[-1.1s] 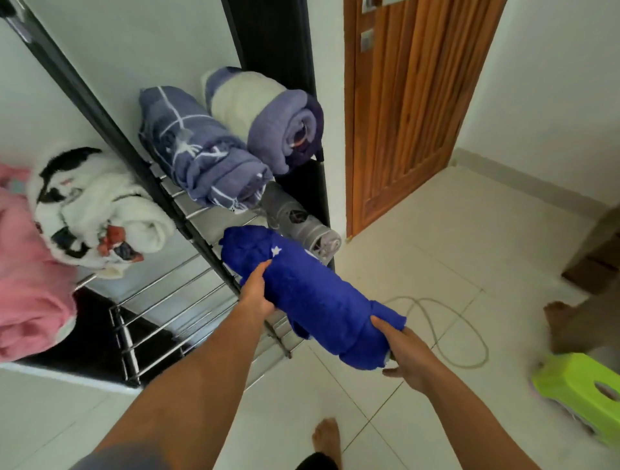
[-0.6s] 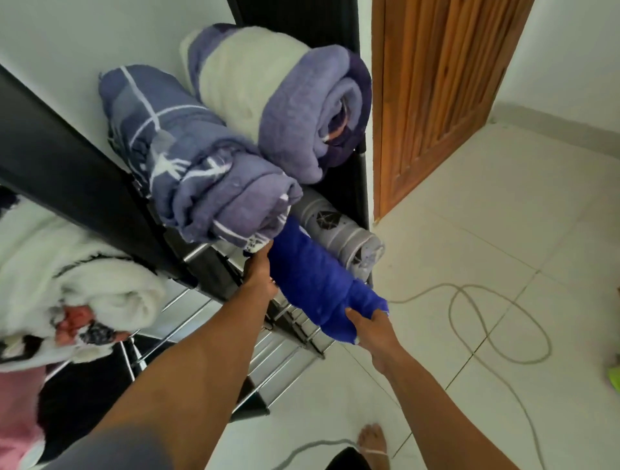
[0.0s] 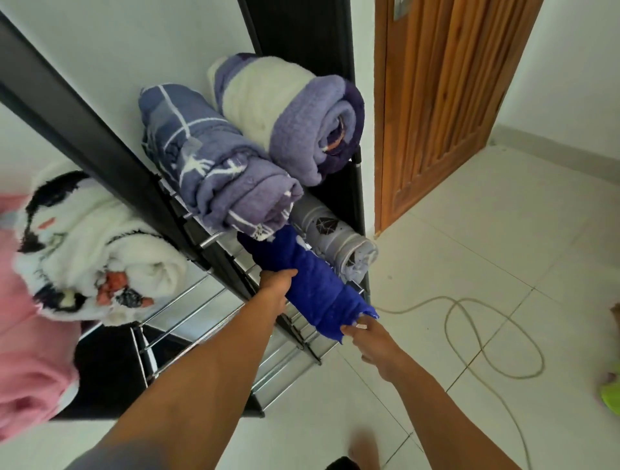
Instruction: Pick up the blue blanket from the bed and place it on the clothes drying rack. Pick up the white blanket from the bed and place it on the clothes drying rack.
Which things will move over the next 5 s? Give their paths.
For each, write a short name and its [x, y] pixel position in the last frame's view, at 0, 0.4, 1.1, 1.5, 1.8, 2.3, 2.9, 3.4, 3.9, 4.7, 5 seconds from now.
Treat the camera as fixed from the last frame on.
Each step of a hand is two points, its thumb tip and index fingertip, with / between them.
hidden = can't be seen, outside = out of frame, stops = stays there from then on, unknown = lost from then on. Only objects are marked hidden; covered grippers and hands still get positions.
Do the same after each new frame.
rolled grayish-white patterned blanket: hidden hidden hidden hidden hidden hidden hidden hidden outside [280, 468] [251, 379]
left hand: [296, 272]/[280, 267] [397, 363]/[401, 365] unknown
right hand: [342, 327]/[351, 319] [523, 453]/[510, 442] unknown

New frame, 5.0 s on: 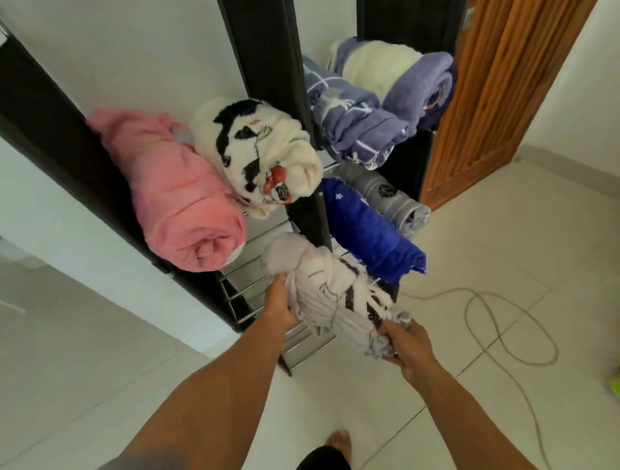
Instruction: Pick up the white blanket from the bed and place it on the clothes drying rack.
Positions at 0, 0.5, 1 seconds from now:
rolled grayish-white patterned blanket: [331, 293] [302, 260] [299, 252]
left hand: [293, 276]/[301, 273] [290, 256]/[295, 253] [297, 259]/[292, 258]
right hand: [381, 333]/[381, 326] [319, 278]/[323, 274] [312, 279]/[317, 269]

